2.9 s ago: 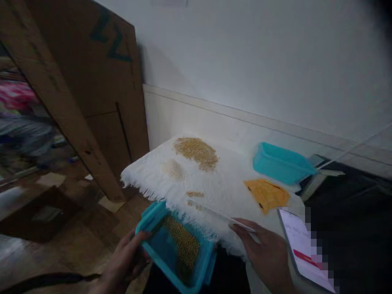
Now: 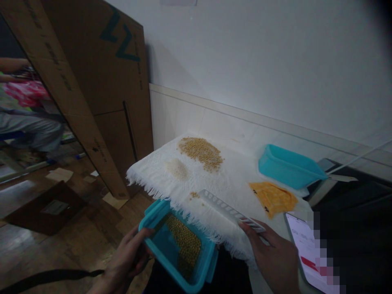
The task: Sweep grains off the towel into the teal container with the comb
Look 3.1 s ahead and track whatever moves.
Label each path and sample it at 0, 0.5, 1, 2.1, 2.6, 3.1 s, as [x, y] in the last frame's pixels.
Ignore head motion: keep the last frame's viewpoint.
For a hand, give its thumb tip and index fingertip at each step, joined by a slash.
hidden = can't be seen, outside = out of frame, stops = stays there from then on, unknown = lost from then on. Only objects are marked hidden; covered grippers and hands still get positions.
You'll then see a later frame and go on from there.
white plastic comb: [232, 213] [228, 218] [222, 220] [219, 206] [225, 202] [226, 215]
right hand: [244, 223]/[240, 222] [241, 231]/[235, 229] [235, 234]/[227, 231] [232, 215]/[227, 216] [238, 209]/[234, 210] [243, 226]/[236, 223]

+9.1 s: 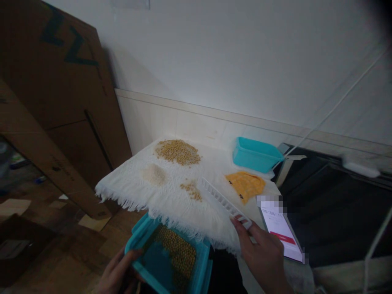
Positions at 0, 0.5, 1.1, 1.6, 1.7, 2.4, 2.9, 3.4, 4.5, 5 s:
white plastic comb: [226, 204] [230, 221] [220, 219] [215, 216] [210, 217] [216, 200] [213, 203] [208, 204] [224, 205] [226, 215]
left hand: [145, 245]/[143, 258] [142, 246]/[141, 259] [143, 247]/[140, 260] [143, 246]/[138, 261] [141, 246]/[138, 261] [139, 245]/[139, 258] [139, 244]/[138, 259] [139, 244]/[138, 257] [134, 245]/[134, 260] [137, 245]/[137, 257]
right hand: [236, 222]/[231, 220] [244, 247]/[236, 239] [235, 243]/[228, 237] [230, 236]/[223, 232] [228, 236]/[217, 232] [227, 216]/[225, 213] [225, 217]/[222, 215] [221, 218]/[217, 216] [238, 216]/[234, 214] [243, 231]/[234, 227]

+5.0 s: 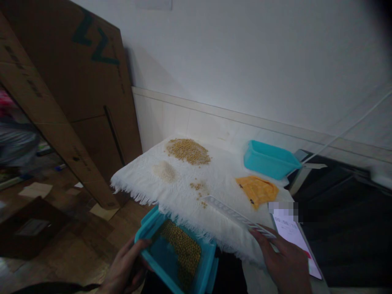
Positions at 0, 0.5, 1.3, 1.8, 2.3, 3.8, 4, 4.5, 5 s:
white plastic comb: [239, 218] [233, 225] [225, 204] [239, 205] [240, 218] [214, 213] [213, 231] [210, 181] [207, 186]
small batch of yellow grains: [199, 189] [199, 189] [196, 187] [197, 186] [197, 186] [197, 186] [197, 186] [193, 186] [188, 189]
right hand: [257, 236]/[246, 231] [251, 243]/[241, 238] [238, 218]/[234, 216] [250, 223]/[248, 220] [254, 241]/[244, 234] [228, 226]/[223, 223] [228, 235]/[220, 230] [219, 192]/[218, 199] [217, 196]/[215, 201]

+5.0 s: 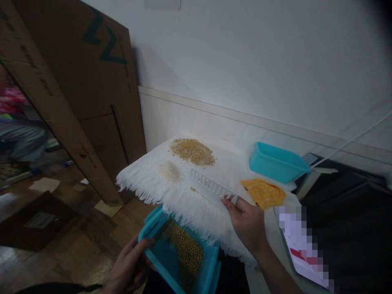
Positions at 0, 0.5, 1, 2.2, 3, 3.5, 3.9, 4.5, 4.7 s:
white plastic comb: [213, 188] [211, 189] [213, 188] [210, 193] [225, 192] [217, 193] [215, 195] [208, 195] [204, 200]
small batch of yellow grains: [194, 189] [192, 191] [193, 192] [191, 195] [200, 189] [195, 193] [193, 195] [189, 199] [186, 202]
right hand: [224, 199]/[221, 203] [223, 199]/[220, 204] [223, 200]/[220, 206] [223, 202]/[220, 206] [237, 205]/[234, 208] [228, 206]/[225, 211] [227, 205]/[224, 212] [221, 206]/[218, 211] [218, 208]/[214, 210]

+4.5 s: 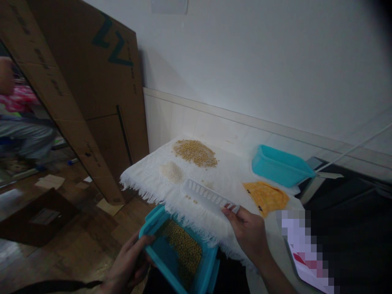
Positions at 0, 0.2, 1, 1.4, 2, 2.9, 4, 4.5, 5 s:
white plastic comb: [211, 197] [207, 201] [227, 192] [224, 191] [219, 191] [213, 192] [210, 224] [226, 193] [221, 195]
small batch of yellow grains: [192, 199] [189, 202] [205, 190] [202, 191] [199, 193] [195, 197] [207, 189] [204, 192] [201, 197]
right hand: [224, 208]/[221, 212] [221, 209]/[216, 211] [239, 202]/[236, 207] [235, 202]/[232, 206] [230, 202]/[227, 208] [223, 206]/[220, 211] [222, 224]/[214, 222] [238, 204]/[234, 205] [233, 206]/[230, 209]

